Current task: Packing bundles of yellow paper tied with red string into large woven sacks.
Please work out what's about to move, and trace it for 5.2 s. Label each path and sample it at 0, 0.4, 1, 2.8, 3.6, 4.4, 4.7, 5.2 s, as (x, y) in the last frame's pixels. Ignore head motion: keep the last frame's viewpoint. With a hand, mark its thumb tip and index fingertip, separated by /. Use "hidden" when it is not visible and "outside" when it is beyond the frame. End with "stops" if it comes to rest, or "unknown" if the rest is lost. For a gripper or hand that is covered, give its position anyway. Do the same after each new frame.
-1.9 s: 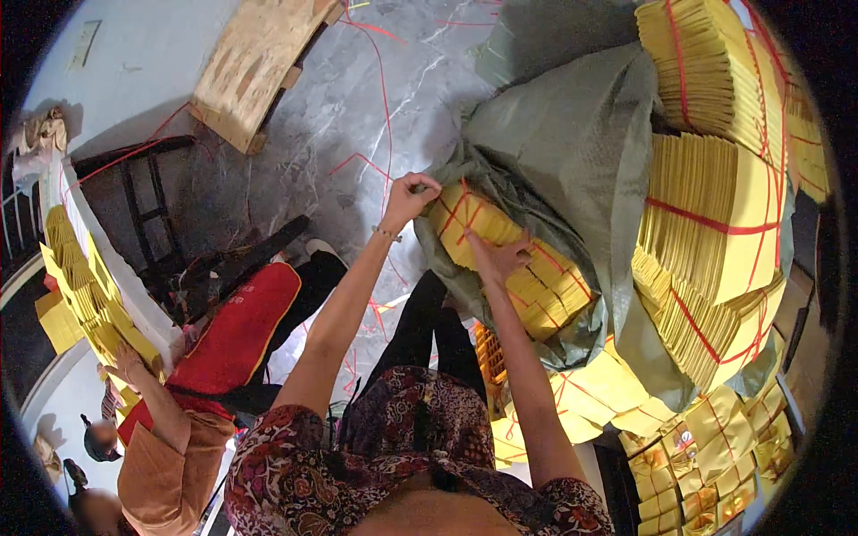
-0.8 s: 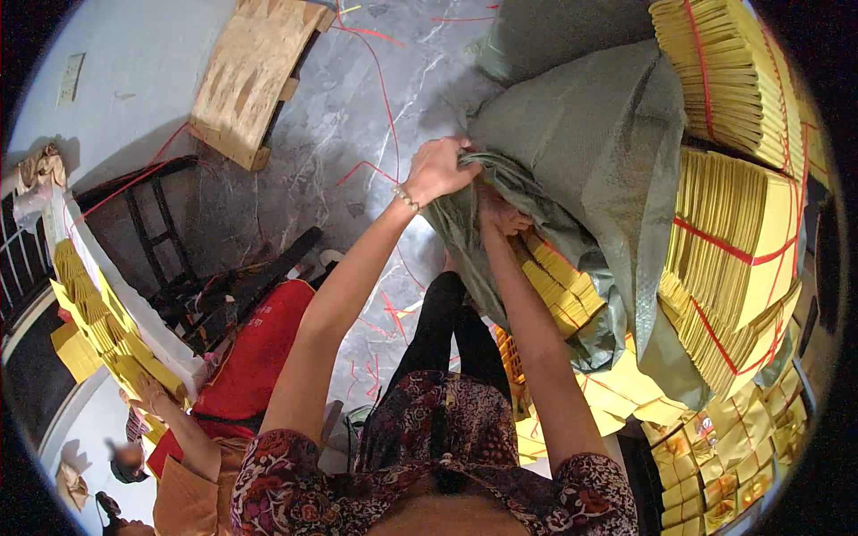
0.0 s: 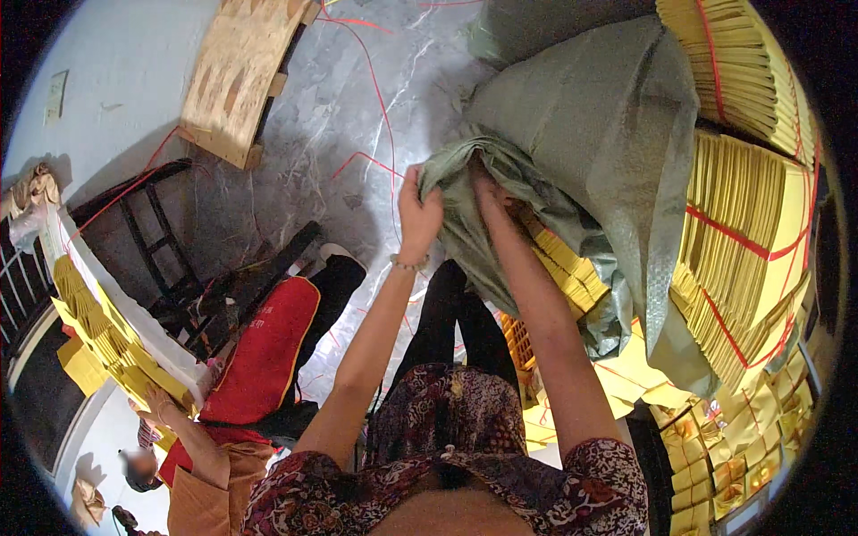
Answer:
green woven sack: (516, 241) (514, 250) (575, 323) (548, 334) (512, 233) (497, 235) stops
yellow paper bundle tied with red string: hidden (453, 198) (485, 201) stops
yellow paper bundle tied with red string: (744, 228) (744, 228) (744, 228) (609, 434) (555, 265) (535, 226) (551, 228) (526, 219)
left hand: (439, 191)/(437, 170) (422, 187)/(424, 171) (498, 265)/(482, 233) (570, 438)/(577, 377) (560, 185)/(554, 181) (480, 187)/(501, 199) (525, 197)/(526, 195) (497, 188)/(487, 179)
right hand: (477, 158)/(499, 178) (472, 187)/(481, 181) (542, 333)/(541, 320) (619, 449)/(663, 380) (579, 288)/(581, 269) (555, 245)/(582, 226) (567, 247)/(599, 233) (515, 226)/(583, 229)

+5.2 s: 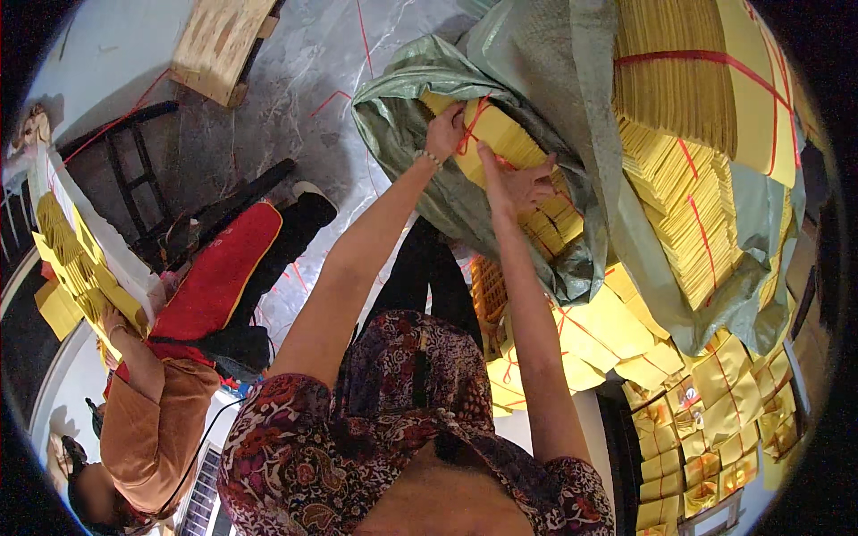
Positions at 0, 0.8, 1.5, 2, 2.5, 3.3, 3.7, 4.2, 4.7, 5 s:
yellow paper bundle tied with red string: (496, 145) (490, 139) (501, 133) (488, 126) (483, 132) stops
yellow paper bundle tied with red string: (704, 80) (704, 80) (704, 80) (704, 80) (704, 80) (704, 80) (701, 54) (665, 289) (531, 276) (491, 190)
left hand: (468, 115)/(460, 109) (481, 97)/(480, 102) (515, 123)/(488, 101) (497, 122)/(467, 97) (441, 194)/(436, 138) (593, 86)/(587, 44) (702, 58)/(636, 18) (630, 370)/(656, 204) (417, 195)/(357, 181) (387, 144)/(361, 142)
right hand: (481, 144)/(556, 159) (509, 149)/(518, 165) (507, 138)/(545, 142) (498, 143)/(525, 142) (464, 197)/(485, 174) (712, 249)/(713, 238) (776, 117)/(736, 79) (680, 322)/(677, 286) (558, 317)/(557, 284) (517, 226)/(543, 200)

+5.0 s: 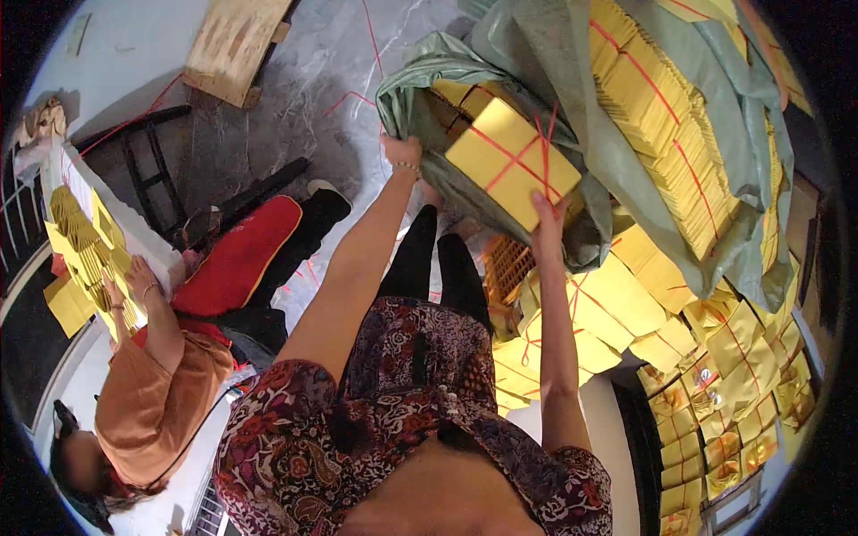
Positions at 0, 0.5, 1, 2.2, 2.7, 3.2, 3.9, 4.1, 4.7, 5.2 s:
green woven sack: (483, 154) (489, 169) (492, 165) (494, 166) (493, 157) (493, 157) (493, 157) (472, 201) (477, 207) (500, 167)
yellow paper bundle tied with red string: (512, 163) (468, 160) (461, 135) (448, 135) (440, 130) (423, 125) (440, 134) stops
left hand: (415, 132)/(391, 130) (398, 166)/(393, 153) (416, 170)/(411, 160) (413, 150)/(408, 135) (436, 149)/(423, 123) (438, 159)/(448, 149) (502, 172)/(494, 166) (489, 174)/(482, 153) (494, 176)/(494, 162) (518, 167)/(513, 154)
right hand: (536, 194)/(558, 177) (462, 170)/(524, 173) (440, 143)/(500, 153) (452, 131)/(469, 132) (449, 134)/(470, 128) (490, 152)/(477, 144) (576, 240)/(600, 234) (574, 238)/(586, 238) (596, 252)/(605, 247) (633, 258)/(634, 248)

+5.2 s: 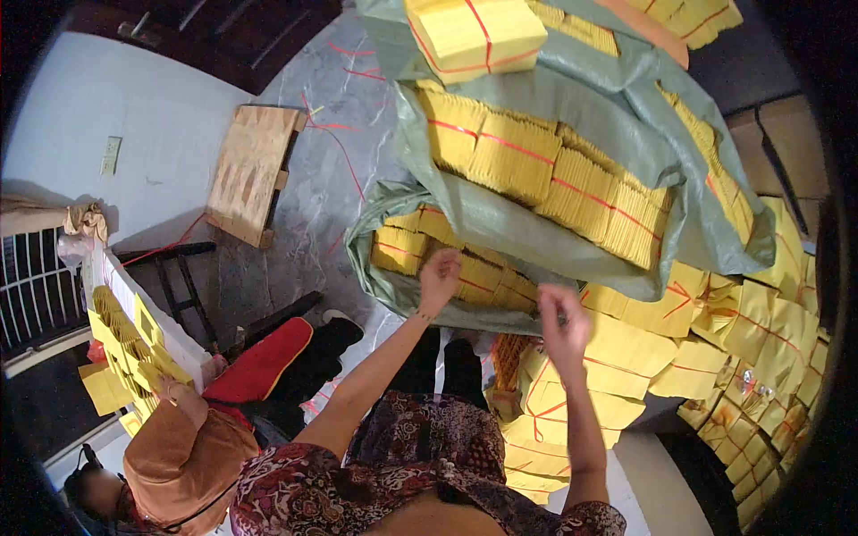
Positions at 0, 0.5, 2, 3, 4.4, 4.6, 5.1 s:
yellow paper bundle tied with red string: (473, 33) (465, 42) (449, 316) (454, 280) (455, 280) (456, 278) (441, 276)
left hand: (453, 259)/(447, 250) outside (404, 298)/(406, 281) (422, 254)/(420, 249) (417, 253)/(417, 254) (409, 251)/(411, 260) (428, 264)/(421, 246)
right hand: (550, 293)/(549, 283) (536, 16)/(552, 23) (492, 315)/(503, 299) (474, 276)/(501, 279) (426, 253)/(426, 250) (425, 255)/(424, 251) (466, 244)/(474, 237)

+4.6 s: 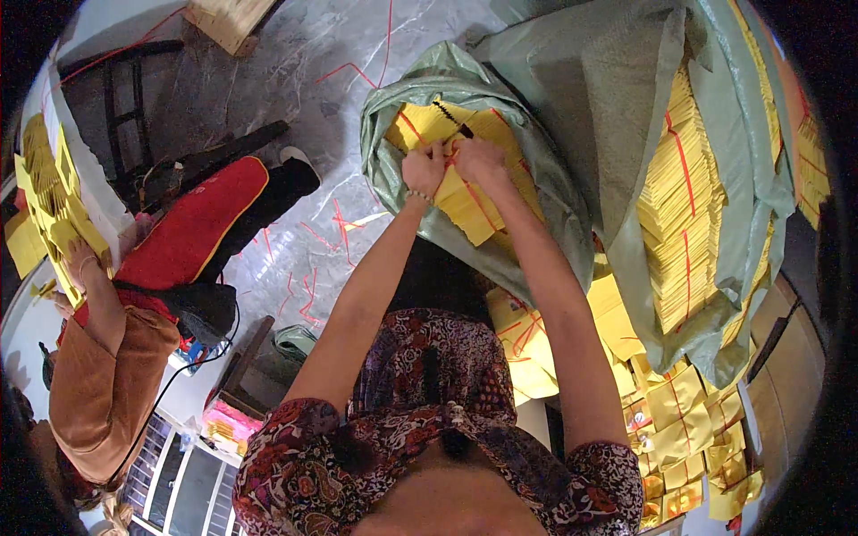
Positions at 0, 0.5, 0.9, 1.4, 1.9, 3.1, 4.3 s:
yellow paper bundle tied with red string: (475, 197) (467, 190) (456, 189) (443, 174) (445, 176) (453, 181) (459, 169)
left hand: (443, 143)/(435, 150) (468, 178)/(458, 143) (457, 174)/(447, 138) (446, 155)/(436, 146) (447, 152)/(433, 150) (464, 182)/(450, 145) (464, 171)/(429, 141)
right hand: (458, 157)/(457, 150) (519, 179)/(525, 173) (503, 206)/(480, 194) (494, 181)/(478, 181) (480, 186)/(486, 186) (489, 195)/(473, 193) (484, 173)/(480, 184)

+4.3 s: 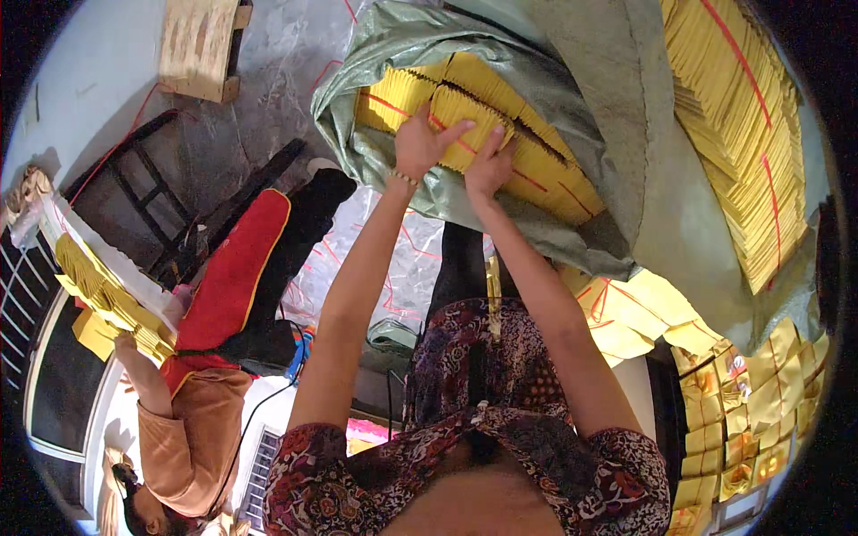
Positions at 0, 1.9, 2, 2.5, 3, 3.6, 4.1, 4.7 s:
yellow paper bundle tied with red string: (465, 130) (467, 128) (468, 127) (460, 129) (457, 127) (450, 130) stops
left hand: (471, 131)/(424, 110) (460, 123)/(427, 97) (460, 122)/(429, 96) (426, 137)/(413, 127) (418, 137)/(418, 136) (447, 142)/(414, 139) (483, 160)/(415, 140) (478, 159)/(424, 137)
right hand: (492, 127)/(498, 138) (479, 136)/(502, 127) (479, 137)/(501, 129) (478, 140)/(501, 130) (474, 145)/(502, 133) (469, 162)/(499, 137) (493, 175)/(493, 152) (486, 188)/(481, 165)

